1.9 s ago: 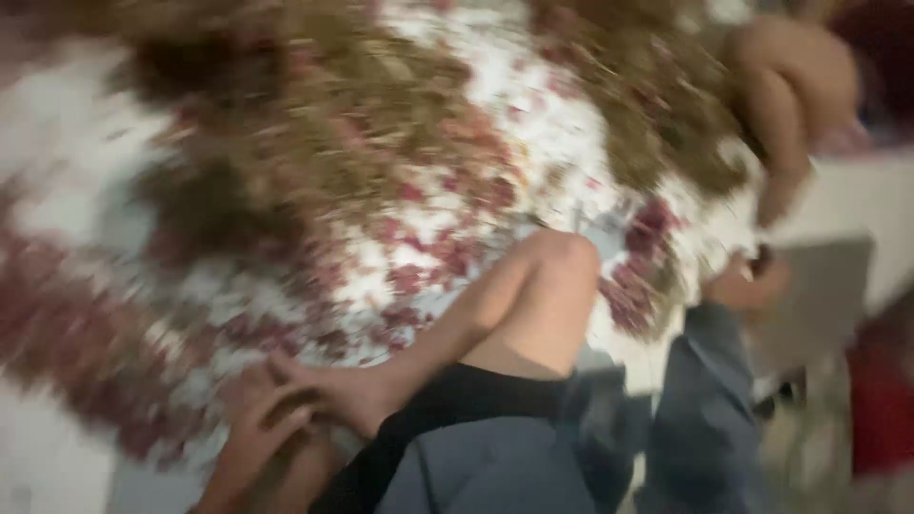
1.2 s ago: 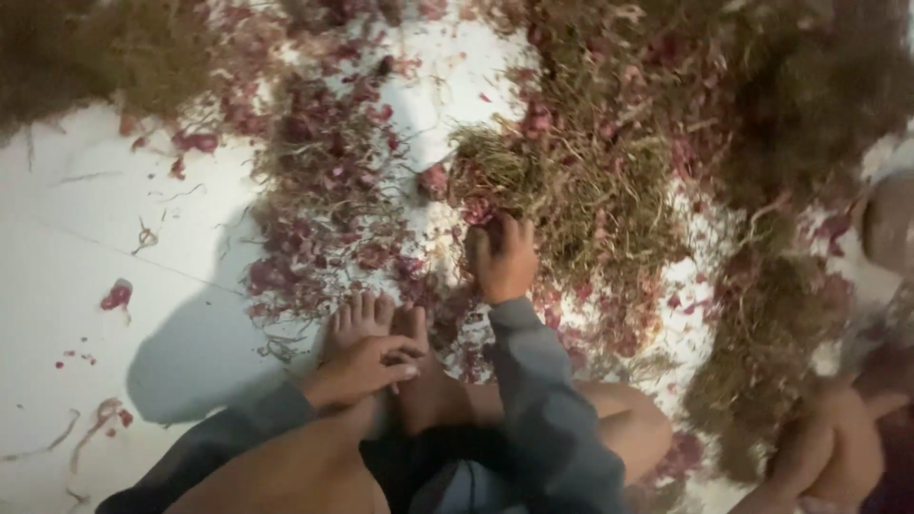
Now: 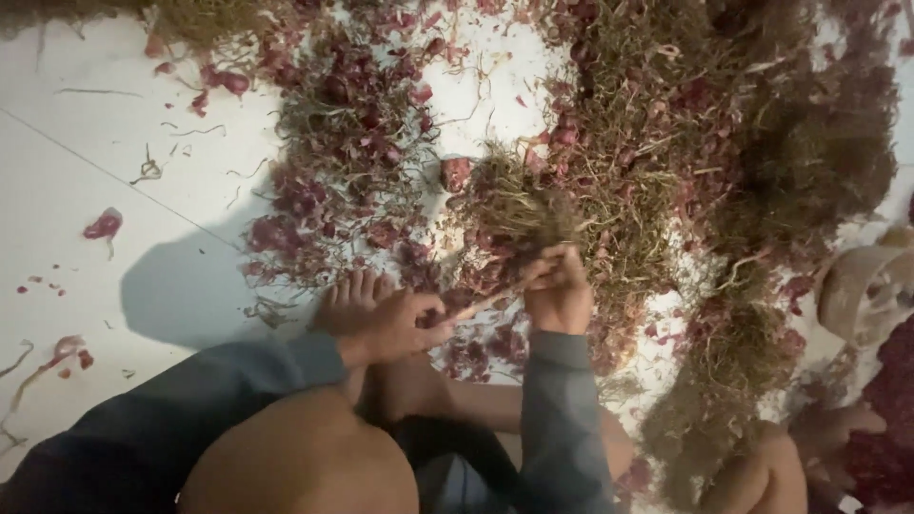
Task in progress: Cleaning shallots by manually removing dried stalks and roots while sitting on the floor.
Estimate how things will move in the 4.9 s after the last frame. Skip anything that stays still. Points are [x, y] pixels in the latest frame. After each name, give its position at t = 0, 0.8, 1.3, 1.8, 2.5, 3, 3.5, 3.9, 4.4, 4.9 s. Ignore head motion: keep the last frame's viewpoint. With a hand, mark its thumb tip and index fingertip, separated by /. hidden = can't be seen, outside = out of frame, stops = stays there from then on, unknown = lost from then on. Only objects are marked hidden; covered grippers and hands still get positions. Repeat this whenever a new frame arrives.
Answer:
small bunch of red shallots with dried stalks: [434, 314] [434, 304] [420, 239] [433, 211] [436, 254] [452, 279] [451, 281] [450, 278] [447, 284] [442, 281]
red shallot with papery skin: [456, 174] [454, 163] [421, 212] hidden hidden hidden hidden hidden hidden hidden
left hand: [447, 332]/[436, 326] [442, 322]/[440, 294] [440, 245]/[429, 221] [449, 218]/[444, 196] [449, 255]/[446, 232] [456, 301]/[462, 255] [459, 299]/[462, 264] [445, 293]/[455, 251] [436, 292]/[450, 268] [453, 317]/[443, 264]
right hand: [576, 249]/[565, 246] [435, 197]/[454, 152] [435, 267]/[438, 262] [447, 274]/[447, 266] [481, 254]/[467, 264] [482, 265]/[454, 265] [488, 263]/[454, 269] [464, 265]/[452, 278] [455, 270]/[445, 281] [511, 269]/[493, 274]

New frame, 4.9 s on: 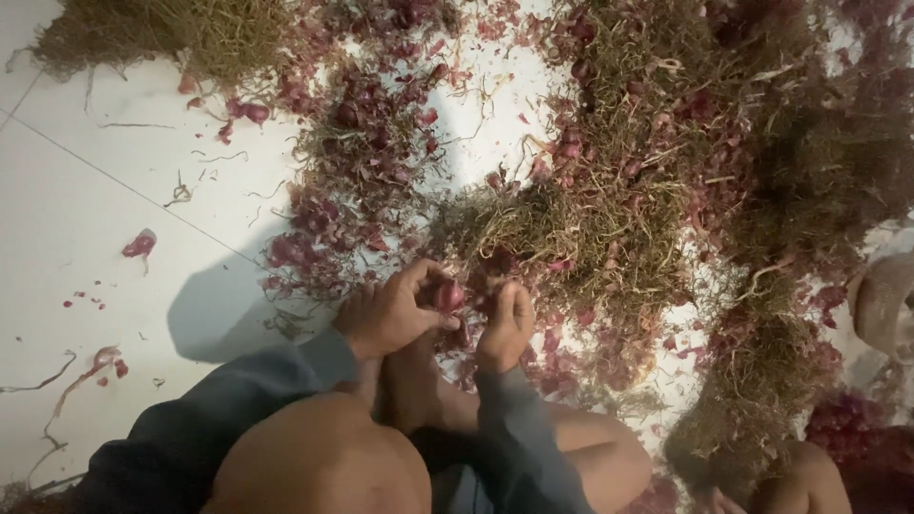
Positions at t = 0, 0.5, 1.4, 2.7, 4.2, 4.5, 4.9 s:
small bunch of red shallots with dried stalks: [446, 296] [442, 294] [433, 292] [428, 305] [374, 289] [412, 285] [433, 283]
tangled clump of dried shallot stalks: [497, 226] [497, 226] [497, 226] [536, 218] [525, 205] stops
small pink-purple shallot: hidden hidden hidden hidden [509, 241] [490, 281] [464, 295]
left hand: [456, 330]/[446, 279] [460, 324]/[448, 279] [440, 287]/[444, 272] [430, 327]/[426, 319] [391, 278]/[394, 282] [442, 275]/[433, 289] [453, 296]/[447, 287]
right hand: [512, 282]/[495, 287] [456, 298]/[452, 307] [432, 304]/[438, 289] [566, 221]/[555, 217] [519, 241]/[526, 242] [499, 278]/[491, 277] [474, 294]/[468, 294]

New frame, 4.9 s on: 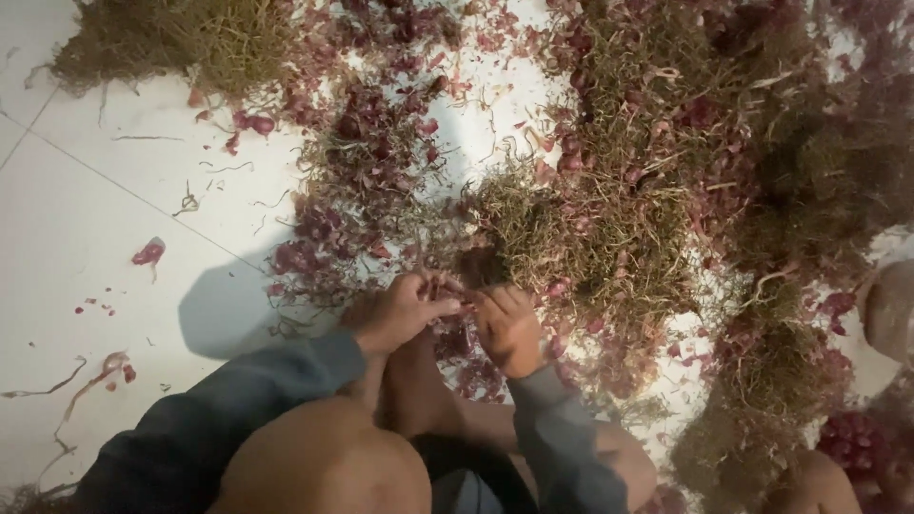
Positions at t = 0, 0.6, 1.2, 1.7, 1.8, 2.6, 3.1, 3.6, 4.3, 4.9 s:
small bunch of red shallots with dried stalks: [438, 291] [418, 292] [425, 288] [398, 277] [410, 282] [435, 298] [437, 309] [429, 304] [420, 305] [415, 307]
small pink-purple shallot: [470, 303] [480, 312] [443, 304] [494, 302] [505, 299] [469, 307] [478, 305] [516, 291] hidden hidden
left hand: [459, 303]/[452, 295] [430, 276]/[429, 276] [433, 272]/[408, 304] [421, 259]/[403, 279] [436, 275]/[420, 280] [459, 300]/[457, 306] [463, 323]/[457, 312] [448, 300]/[440, 303] [449, 327]/[442, 303] [429, 314]/[434, 311]
right hand: [479, 301]/[473, 302] [483, 316]/[481, 308] [441, 307]/[441, 301] [485, 309]/[484, 317] [495, 306]/[491, 306] [451, 322]/[459, 314] [464, 307]/[464, 315] [499, 292]/[495, 293] [446, 319]/[444, 312] [462, 314]/[462, 299]

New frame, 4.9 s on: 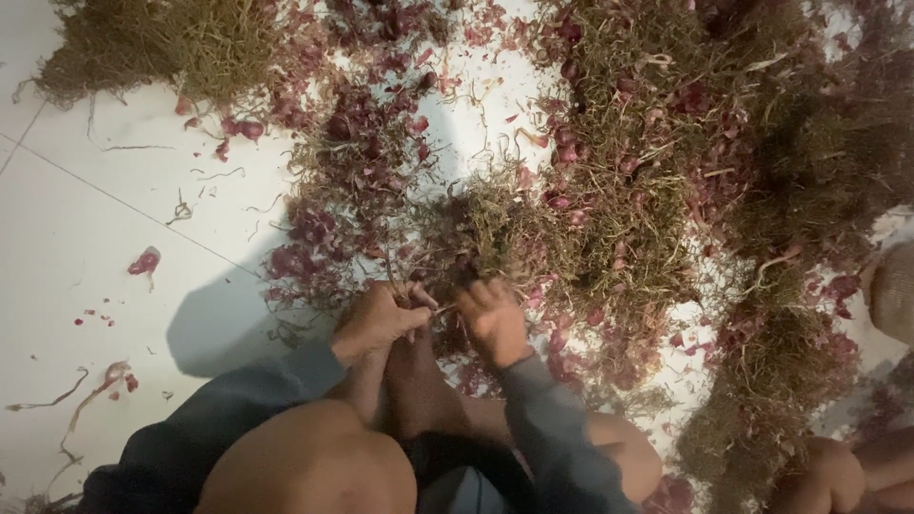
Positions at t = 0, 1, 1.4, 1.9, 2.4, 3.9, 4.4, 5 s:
small bunch of red shallots with dried stalks: [413, 303] [366, 275] [393, 292] [408, 295] [421, 306] [388, 282] [391, 294] [387, 309]
tangled clump of dried shallot stalks: [503, 233] [564, 202] [548, 209] [548, 209] [548, 209] [537, 204] [543, 220] [504, 200]
left hand: [426, 310]/[431, 306] [388, 268]/[384, 251] [408, 289]/[403, 273] [427, 288]/[427, 276] [443, 315]/[442, 296] [411, 296]/[401, 275] [419, 298]/[412, 287] [415, 331]/[413, 307]
right hand: [461, 308]/[460, 294] [580, 272]/[570, 269] [495, 270]/[502, 257] [446, 308]/[450, 280] [435, 320]/[438, 304] [547, 233]/[556, 226] [589, 230]/[589, 226] [542, 242]/[541, 236]

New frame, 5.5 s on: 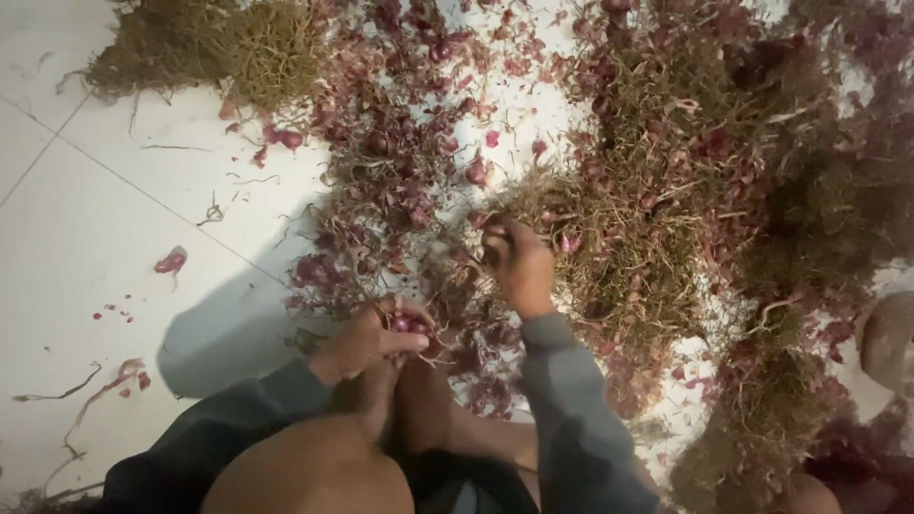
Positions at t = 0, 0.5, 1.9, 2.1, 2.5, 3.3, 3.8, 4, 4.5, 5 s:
small bunch of red shallots with dried stalks: [407, 324] [417, 270] [424, 312] [425, 308] [412, 303] [417, 311] [430, 319] [419, 312] [423, 322] [429, 325]
tangled clump of dried shallot stalks: [531, 218] [531, 218] [516, 238] [526, 233] [558, 230] [569, 247] stops
round purple shallot: [496, 233] [512, 293] hidden hidden hidden hidden hidden hidden hidden hidden
left hand: [427, 345]/[430, 324] [452, 276]/[446, 265] [448, 339]/[443, 317] [453, 330]/[443, 308] [444, 329]/[434, 308] [446, 338]/[439, 314] [451, 344]/[446, 321] [438, 302]/[437, 301] [431, 297]/[429, 302] [445, 331]/[427, 330]
right hand: [487, 240]/[497, 222] [518, 299]/[514, 281] [489, 305]/[483, 301] [521, 284]/[514, 278] [556, 263]/[562, 250] [464, 309]/[448, 326] [505, 297]/[487, 311] [530, 301]/[506, 322] [465, 323]/[455, 354] [455, 301]/[445, 328]

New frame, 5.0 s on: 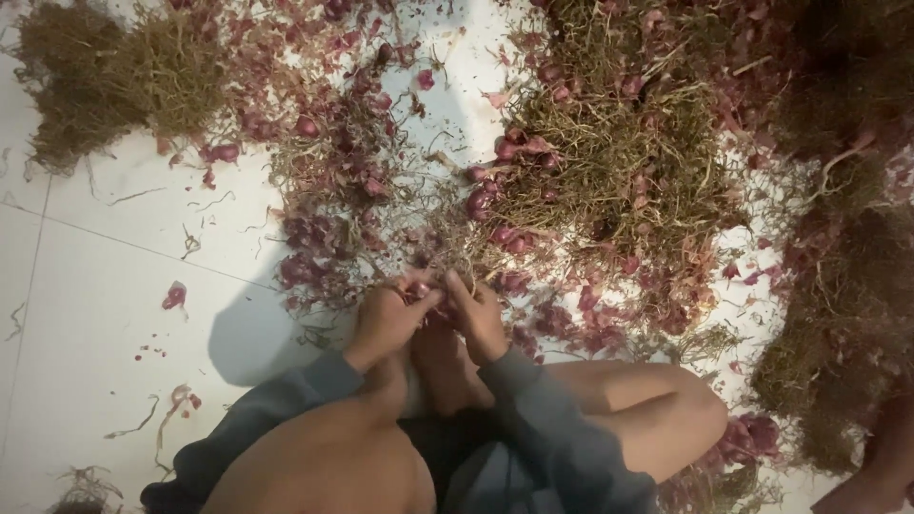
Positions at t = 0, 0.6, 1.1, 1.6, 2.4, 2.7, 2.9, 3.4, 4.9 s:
small bunch of red shallots with dried stalks: [427, 296] [438, 304] [436, 300] [436, 305] [432, 303] [437, 306] [447, 303] [426, 297] [455, 289]
left hand: [445, 298]/[430, 300] [440, 294]/[446, 284] [429, 294]/[443, 284] [419, 272]/[431, 295] [422, 292]/[431, 255] [419, 288]/[435, 276] [413, 277]/[428, 269] [413, 284]/[436, 273] [446, 311]/[448, 255]
right hand: [444, 266]/[444, 294] [457, 275]/[460, 303] [454, 274]/[454, 299] [473, 272]/[470, 301] [459, 268]/[459, 283] [479, 260]/[475, 277] [497, 266]/[485, 286] [472, 292]/[458, 289] [457, 284]/[452, 293]

